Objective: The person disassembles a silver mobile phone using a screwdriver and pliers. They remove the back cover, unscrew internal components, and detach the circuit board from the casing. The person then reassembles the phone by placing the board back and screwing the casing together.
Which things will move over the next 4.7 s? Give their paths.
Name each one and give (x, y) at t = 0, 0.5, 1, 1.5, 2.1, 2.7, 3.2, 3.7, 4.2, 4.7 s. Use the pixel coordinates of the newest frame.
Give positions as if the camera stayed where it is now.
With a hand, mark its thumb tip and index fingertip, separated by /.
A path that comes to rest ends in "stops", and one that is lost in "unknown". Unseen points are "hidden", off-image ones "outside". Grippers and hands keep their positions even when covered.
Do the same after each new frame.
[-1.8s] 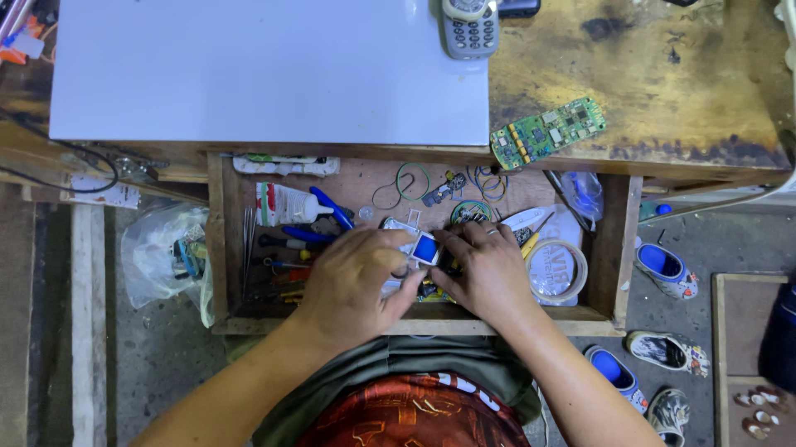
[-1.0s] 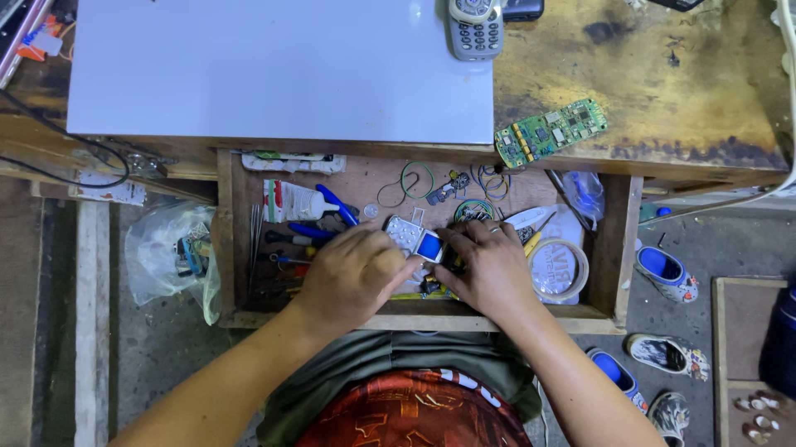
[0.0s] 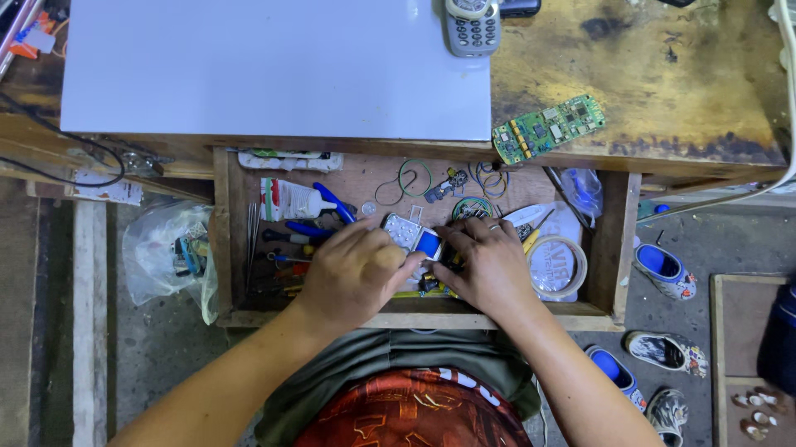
silver phone with exposed screen and keypad: (422, 241) (424, 242) (433, 233) (460, 261) (461, 252) stops
gray ribbed screwdriver with dark cap: (412, 258) (401, 253) (352, 226) (388, 267) (395, 259) (401, 257) (403, 258) (406, 261) (400, 264) (399, 267)
left hand: (422, 266)/(403, 252) (420, 264)/(393, 249) (365, 235)/(329, 223) (366, 269)/(371, 252) (408, 268)/(403, 244) (407, 271)/(406, 246) (409, 273)/(406, 249) (406, 271)/(403, 256) (406, 275)/(392, 257) (402, 273)/(393, 260)
right hand: (436, 271)/(442, 232) (437, 274)/(442, 233) (447, 260)/(456, 225) (471, 262)/(454, 227) (476, 230)/(444, 208) (473, 230)/(442, 209) (471, 231)/(443, 207) (464, 237)/(441, 212) stops

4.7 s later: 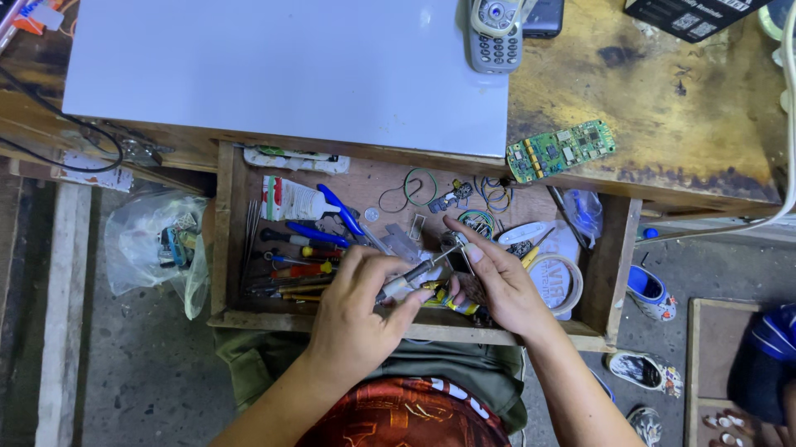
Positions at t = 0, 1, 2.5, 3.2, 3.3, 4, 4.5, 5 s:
gray ribbed screwdriver with dark cap: (408, 278) (408, 277) (407, 270) (397, 278) (394, 279) (400, 271) (397, 280) (357, 273)
left hand: (411, 284)/(402, 271) (413, 293)/(401, 271) (405, 288)/(403, 273) (404, 289)/(390, 269) (401, 286)/(393, 274) (399, 279)/(391, 278) (399, 292)/(385, 278) (372, 273)/(361, 258)
right hand: (471, 253)/(449, 224) (469, 253)/(448, 226) (469, 255)/(447, 236) (471, 256)/(447, 237) (470, 257)/(447, 238) (470, 258)/(447, 239) (475, 250)/(446, 252) (456, 259)/(448, 238)

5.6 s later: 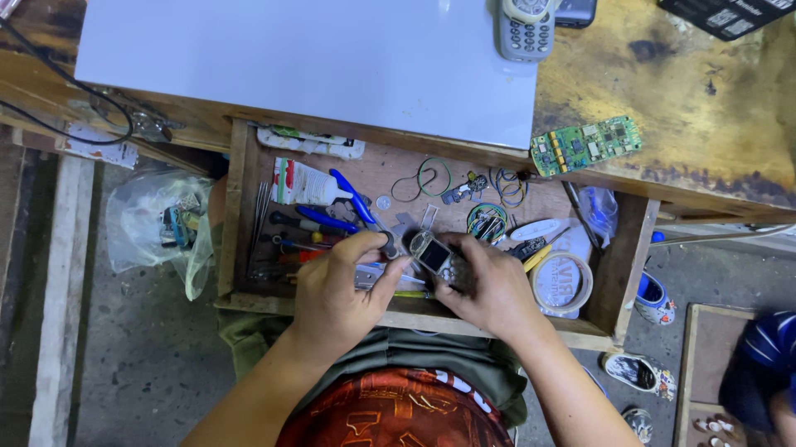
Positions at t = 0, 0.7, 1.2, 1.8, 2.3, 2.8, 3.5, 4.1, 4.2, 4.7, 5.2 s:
silver phone with exposed screen and keypad: (440, 260) (438, 262) (440, 264) (439, 261) (437, 261) (436, 260) (440, 256) (492, 217) (491, 216) (496, 217) (530, 213)
gray ribbed screwdriver with dark cap: (389, 247) (392, 242) (407, 243) (393, 238) (393, 233) (385, 237) (331, 211) (319, 222) (309, 233) (286, 234) hidden
left hand: (405, 262)/(374, 237) (407, 253)/(378, 234) (417, 256)/(403, 232) (416, 252)/(382, 233) (410, 244)/(389, 219) (410, 247)/(383, 221) (357, 218)/(325, 193) (325, 235)/(326, 202) (324, 235)/(322, 200) (305, 230)/(301, 202) (337, 252)/(335, 236)
right hand: (441, 283)/(445, 238) (438, 286)/(440, 240) (440, 287)/(439, 240) (439, 286)/(443, 238) (438, 285)/(440, 238) (437, 284)/(440, 236) (440, 279)/(444, 234) (495, 236)/(509, 200) (496, 235)/(509, 199) (503, 236)/(516, 200) (537, 224)/(536, 196)

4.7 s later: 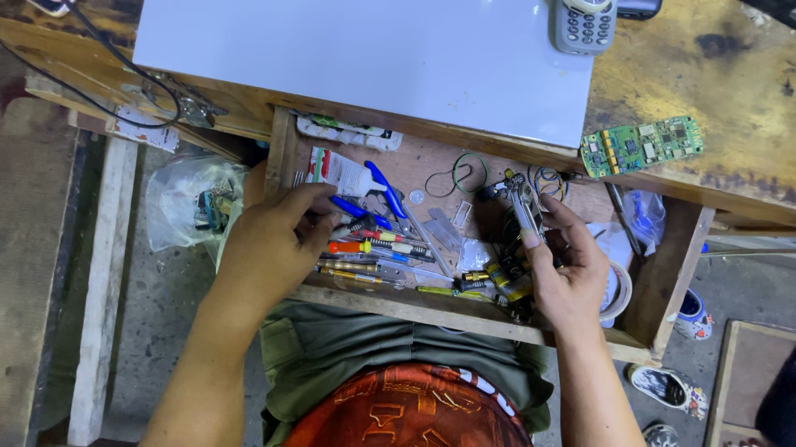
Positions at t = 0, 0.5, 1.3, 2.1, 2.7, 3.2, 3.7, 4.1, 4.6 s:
silver phone with exposed screen and keypad: (525, 217) (561, 216) (530, 215) (463, 252) (459, 249) (458, 249) (458, 250) (462, 251) (516, 220)
gray ribbed screwdriver with dark cap: (313, 223) hidden hidden hidden hidden hidden hidden hidden (344, 236)
black and cream ribbed screwdriver: (393, 246) (393, 246) (368, 209) (393, 219) (405, 233) (418, 236) (422, 232) (405, 214) (434, 242)
left hand: (332, 220)/(330, 192) (362, 244)/(360, 228) (363, 202)/(361, 196) (409, 229)/(381, 205) (423, 239)/(393, 227) (433, 247)/(407, 230) (438, 243)/(420, 225) (419, 224)/(388, 196) (439, 286)/(432, 271)
right hand: (531, 237)/(547, 202) (567, 227)/(567, 198) (540, 233)/(551, 203) (465, 275)/(469, 232) (461, 274)/(465, 228) (463, 276)/(466, 231) (461, 276)/(464, 232) (463, 273)/(469, 230) (520, 239)/(530, 203)

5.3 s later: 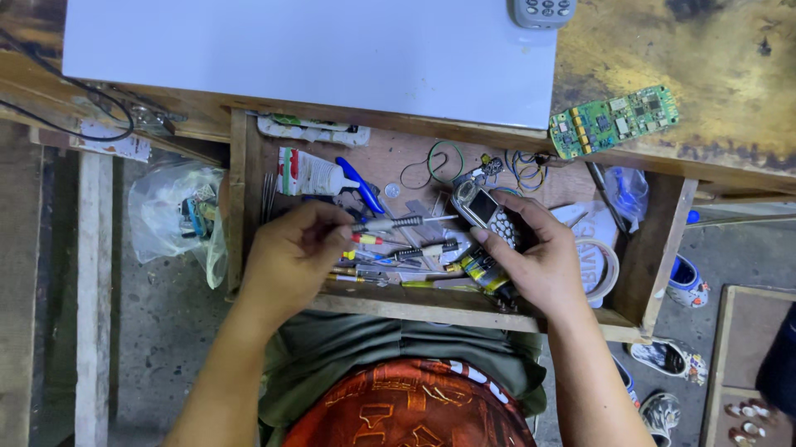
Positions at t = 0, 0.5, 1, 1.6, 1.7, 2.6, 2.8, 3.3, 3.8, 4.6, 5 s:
silver phone with exposed screen and keypad: (485, 214) (480, 220) (448, 226) (449, 228) stops
gray ribbed screwdriver with dark cap: (381, 225) (371, 223) (389, 199) (396, 209) (396, 209) (402, 213) (419, 215) (418, 211) (411, 220) (406, 220) hidden
left hand: (348, 236)/(350, 226) (343, 235)/(340, 223) (394, 207)/(384, 192) (416, 229)/(385, 205) (416, 228)/(385, 204) (419, 228)/(397, 210) (419, 234)/(412, 211) (426, 229)/(406, 204) (443, 226)/(414, 212) (430, 231)/(399, 217) (406, 243)/(408, 228)
right hand: (481, 237)/(492, 202) (472, 241)/(486, 204) (448, 251)/(458, 204) (447, 252)/(461, 211) stops

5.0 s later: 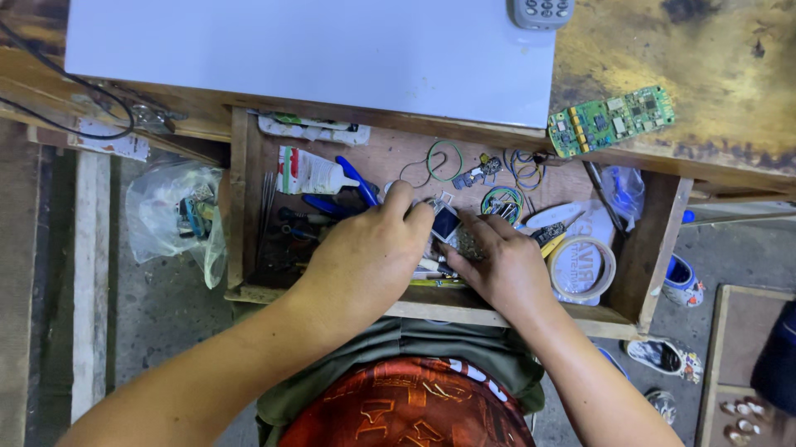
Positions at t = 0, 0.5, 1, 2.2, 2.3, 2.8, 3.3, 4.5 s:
left hand: (405, 240)/(407, 225) (419, 232)/(422, 219) (427, 241)/(433, 224) (425, 243)/(432, 227) (429, 237)/(431, 222) (428, 235)/(440, 215) (421, 235)/(429, 218) (381, 225)/(360, 183)

